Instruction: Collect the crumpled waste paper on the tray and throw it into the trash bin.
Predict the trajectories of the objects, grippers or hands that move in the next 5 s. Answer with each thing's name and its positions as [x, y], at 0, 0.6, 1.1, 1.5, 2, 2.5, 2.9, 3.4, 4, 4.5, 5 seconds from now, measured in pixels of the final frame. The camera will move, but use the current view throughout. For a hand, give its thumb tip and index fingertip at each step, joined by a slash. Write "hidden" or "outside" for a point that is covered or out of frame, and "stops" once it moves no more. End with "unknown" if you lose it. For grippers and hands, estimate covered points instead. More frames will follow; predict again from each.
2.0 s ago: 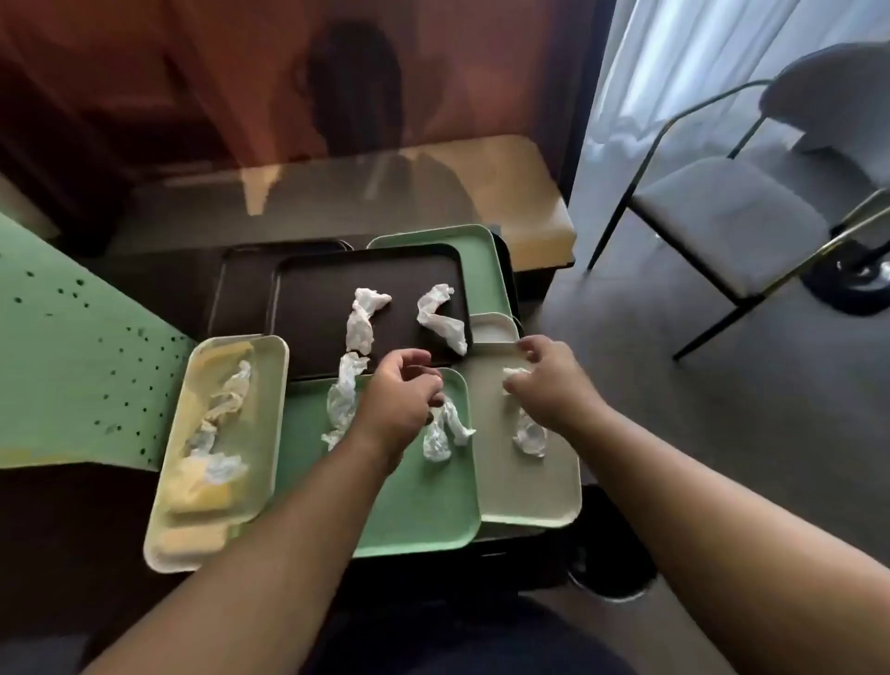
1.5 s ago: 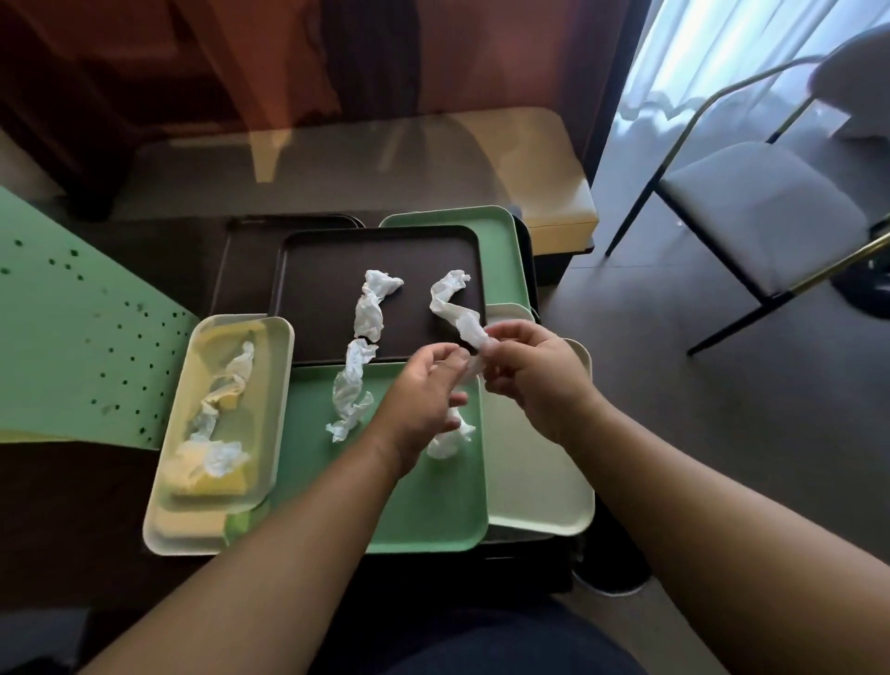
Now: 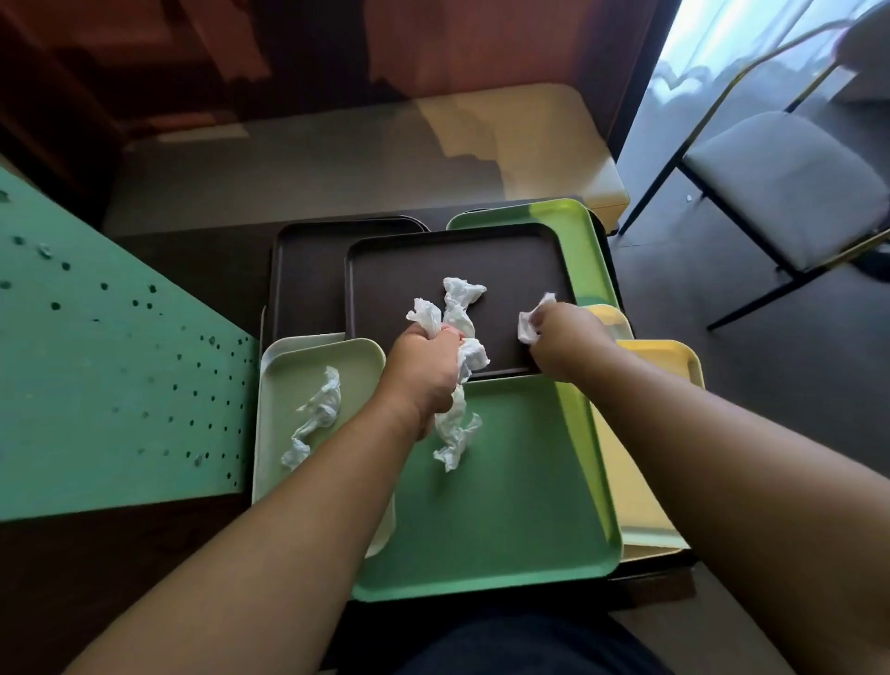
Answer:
crumpled white tissue: [459, 303] [443, 330] [418, 309] [387, 357] hidden hidden hidden hidden hidden hidden hidden
crumpled white tissue: [453, 426] [453, 426] [453, 426] [453, 426] [381, 377] hidden hidden hidden hidden hidden hidden
crumpled white tissue: [318, 408] hidden hidden hidden hidden [326, 382] [281, 413] hidden hidden hidden hidden
crumpled white tissue: [322, 501] [322, 501] [322, 501] [322, 501] [322, 501] [322, 501] [322, 501] [293, 481] [432, 343] hidden hidden
wad of white tissues: [448, 338] [399, 330] [378, 329] [398, 332] [345, 345] [332, 337] [333, 380] [317, 348] [463, 330] [666, 392] [792, 479]
left hand: [449, 333]/[459, 341] [380, 318]/[385, 333] [351, 296]/[359, 331] [353, 345]/[372, 322] [312, 343]/[322, 341] [260, 363]/[263, 346] [291, 391]/[294, 395] [235, 389]/[239, 375] [430, 348]/[468, 372] [774, 365]/[835, 416] outside
right hand: [541, 343]/[539, 317] [434, 318]/[423, 300] [425, 310]/[417, 306] [431, 390]/[449, 351] [390, 366]/[391, 362] [324, 423]/[321, 403] [307, 415]/[291, 411] [327, 453]/[323, 454] [392, 370]/[411, 396] [762, 438]/[754, 404] outside

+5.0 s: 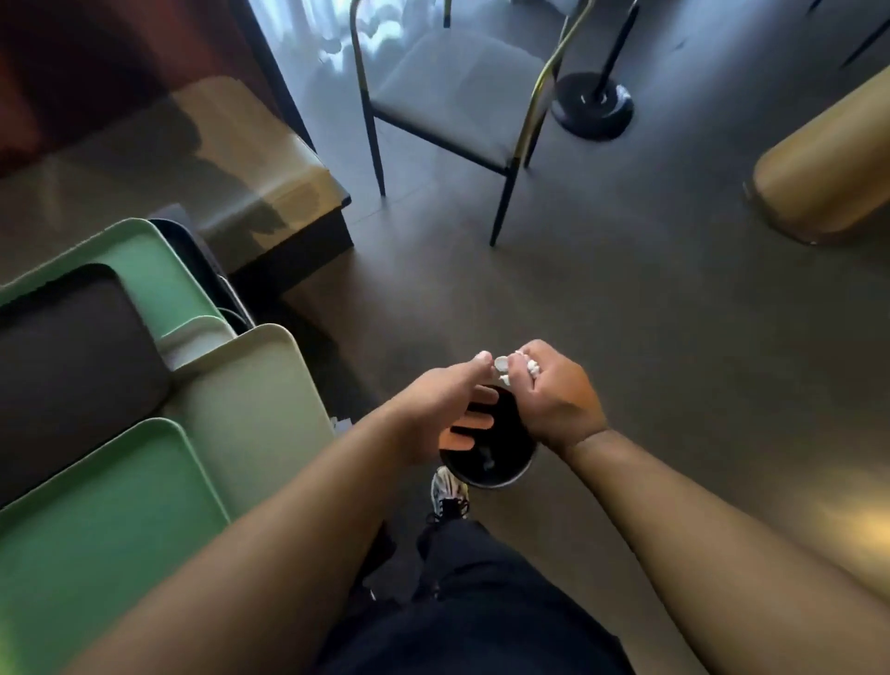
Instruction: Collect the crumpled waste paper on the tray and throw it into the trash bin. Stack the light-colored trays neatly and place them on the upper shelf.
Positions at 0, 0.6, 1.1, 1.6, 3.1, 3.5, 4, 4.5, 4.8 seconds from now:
wad of white tissues: [515, 367] [472, 455] [472, 455] [472, 455] hidden hidden hidden hidden hidden
small beige tray: outside outside outside outside outside outside outside [83, 596] [78, 604]
green tray: [97, 557] [97, 557] [97, 557] [97, 557] [97, 557] [97, 557] [97, 557] [97, 557] [90, 604]
left hand: [490, 355]/[508, 385] [487, 422]/[488, 394] [448, 372]/[449, 346] [291, 396]/[270, 358] outside outside outside outside outside
right hand: [513, 354]/[515, 374] [532, 405]/[552, 386] [453, 375]/[450, 364] [299, 383]/[322, 345] outside outside outside/[21, 535] [166, 508]/[175, 441] [154, 523]/[198, 445]

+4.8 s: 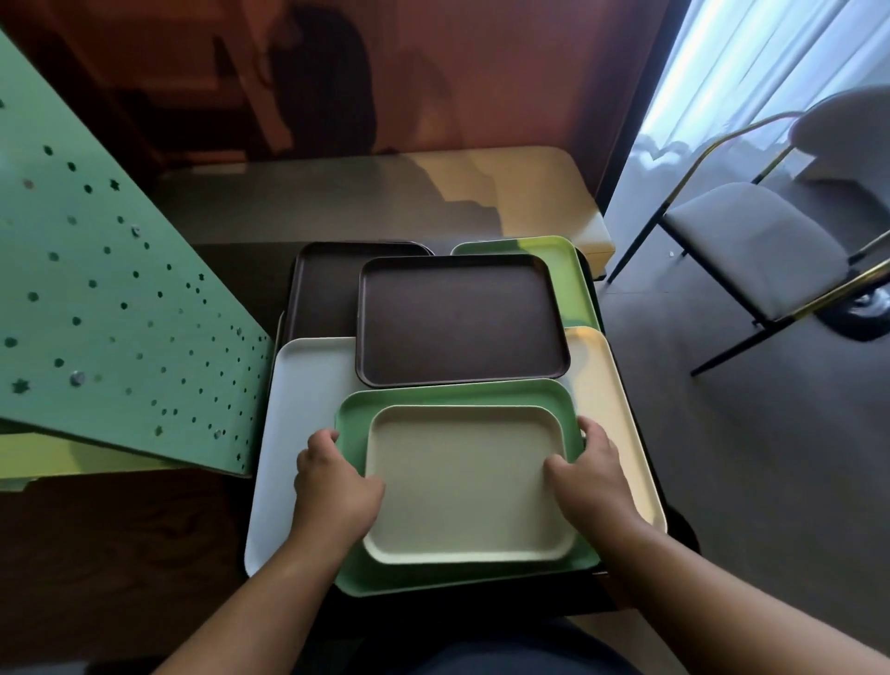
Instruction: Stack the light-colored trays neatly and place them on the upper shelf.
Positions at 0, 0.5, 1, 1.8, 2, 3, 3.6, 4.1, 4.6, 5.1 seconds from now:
small beige tray: [469, 483] [472, 340] [463, 322] [462, 309] [460, 307] [558, 331] [573, 450] [568, 439] [569, 433] [564, 443]
green tray: [466, 487] [470, 344] [461, 331] [459, 317] [455, 317] [539, 342] [558, 441] [557, 431] [559, 425] [556, 433]
left hand: [373, 480]/[330, 434] [384, 340]/[363, 319] [376, 321]/[370, 313] [397, 306]/[350, 285] [400, 292]/[355, 290] [516, 364]/[488, 351] [522, 435]/[472, 416] [518, 422]/[466, 404] [513, 423]/[463, 400] [515, 416]/[479, 412]
right hand: [553, 460]/[576, 421] [550, 327]/[581, 298] [535, 315]/[554, 290] [540, 313]/[550, 283] [534, 312]/[542, 281] [605, 359]/[605, 364] [605, 418]/[603, 413] [613, 412]/[628, 406] [613, 409]/[626, 405] [618, 426]/[609, 427]

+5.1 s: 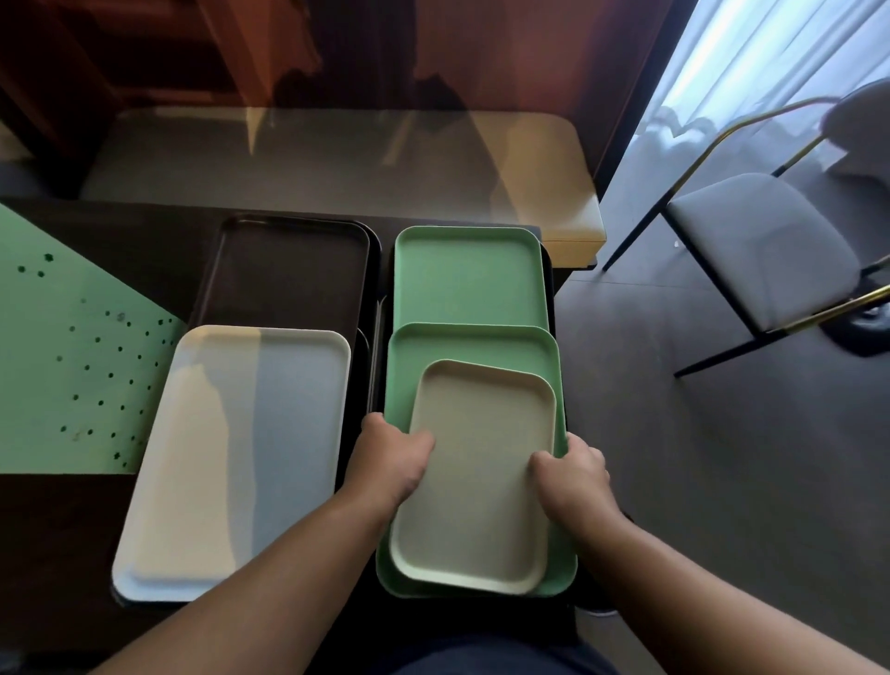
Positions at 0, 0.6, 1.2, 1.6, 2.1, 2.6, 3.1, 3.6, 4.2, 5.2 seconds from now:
small beige tray: [476, 473] [474, 333] [474, 328] [472, 336] [356, 430] [267, 474] [264, 473] [264, 465] [284, 355] [340, 338]
green tray: [476, 457] [473, 320] [473, 319] [464, 327] [345, 424] [258, 465] [257, 466] [254, 455] [271, 344] [328, 323]
green tray: [469, 283] [469, 283] [469, 283] [457, 456] [330, 596] [211, 638] [207, 635] [217, 565] [228, 489] hidden
left hand: [425, 438]/[396, 425] [433, 303]/[416, 311] [439, 313]/[397, 285] [413, 304]/[385, 282] [303, 403]/[275, 391] [184, 449]/[179, 423] [178, 447]/[182, 428] [168, 436]/[167, 412] [216, 307]/[197, 324] [262, 313]/[252, 302]
right hand: [543, 457]/[539, 452] [540, 332]/[524, 328] [533, 317]/[545, 297] [538, 329]/[545, 314] [412, 386]/[412, 394] [322, 436]/[338, 434] [316, 434]/[334, 430] [330, 424]/[345, 412] [334, 330]/[347, 337] [406, 308]/[398, 286]

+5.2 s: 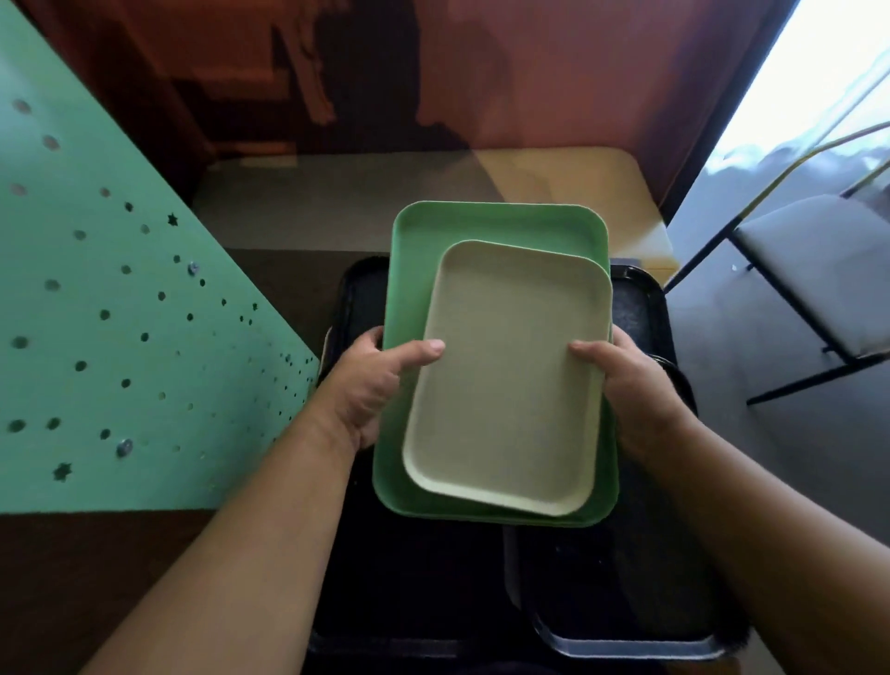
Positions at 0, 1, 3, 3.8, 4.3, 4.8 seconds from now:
small beige tray: [509, 376] [666, 463] hidden hidden outside outside
green tray: [496, 362] [623, 397] hidden outside outside outside
dark brown tray: hidden [619, 348] hidden outside outside outside
white tray: hidden [622, 334] hidden outside outside outside
green tray: hidden [645, 332] hidden outside outside outside
white tray: hidden [645, 320] hidden outside outside outside
dark brown tray: hidden [660, 314] hidden outside outside outside
left hand: [450, 354]/[413, 342] [611, 479]/[574, 407] unknown
right hand: [571, 346]/[561, 325] [769, 470]/[772, 402] unknown

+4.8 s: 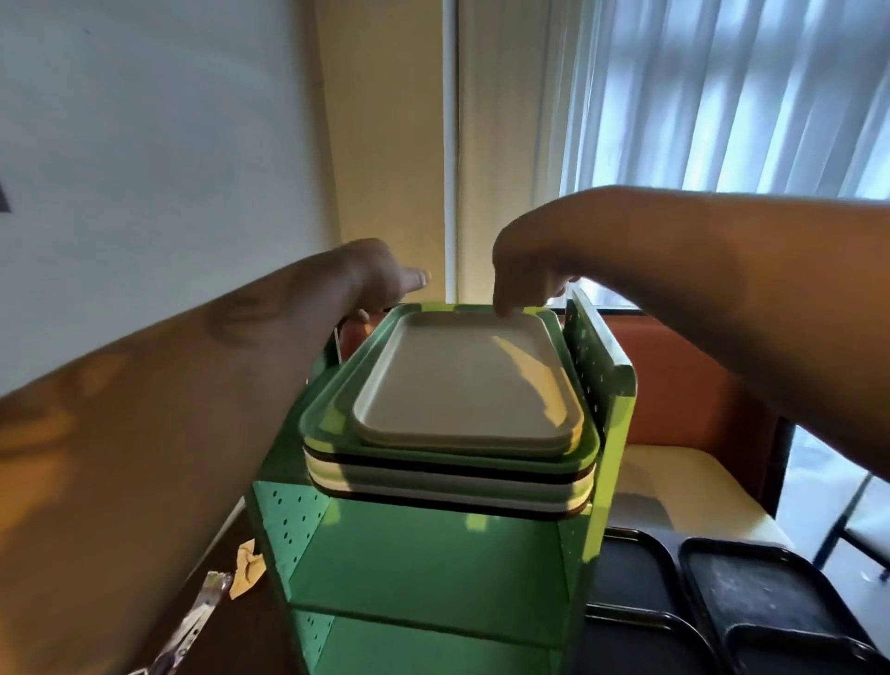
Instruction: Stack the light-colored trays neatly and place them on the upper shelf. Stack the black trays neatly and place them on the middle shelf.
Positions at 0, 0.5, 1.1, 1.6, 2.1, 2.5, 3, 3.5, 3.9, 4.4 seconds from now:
black tray: [804, 654] [804, 654] [804, 654] outside outside [833, 651] [816, 649] [853, 650] [841, 671] outside
scuffed black tray: [769, 592] [769, 592] [769, 592] [769, 592] [769, 592] [783, 622] [803, 663] [832, 663] outside outside
left hand: [437, 273]/[401, 296] [712, 178]/[691, 176] [878, 502]/[826, 469] outside [795, 662]/[744, 639] [754, 604]/[713, 576] [773, 657]/[738, 625] [776, 668]/[729, 634] [737, 658]/[710, 650] outside
right hand: [510, 307]/[532, 305] [714, 211]/[712, 238] outside/[873, 496] outside outside [887, 639]/[875, 631] [889, 674]/outside outside outside outside

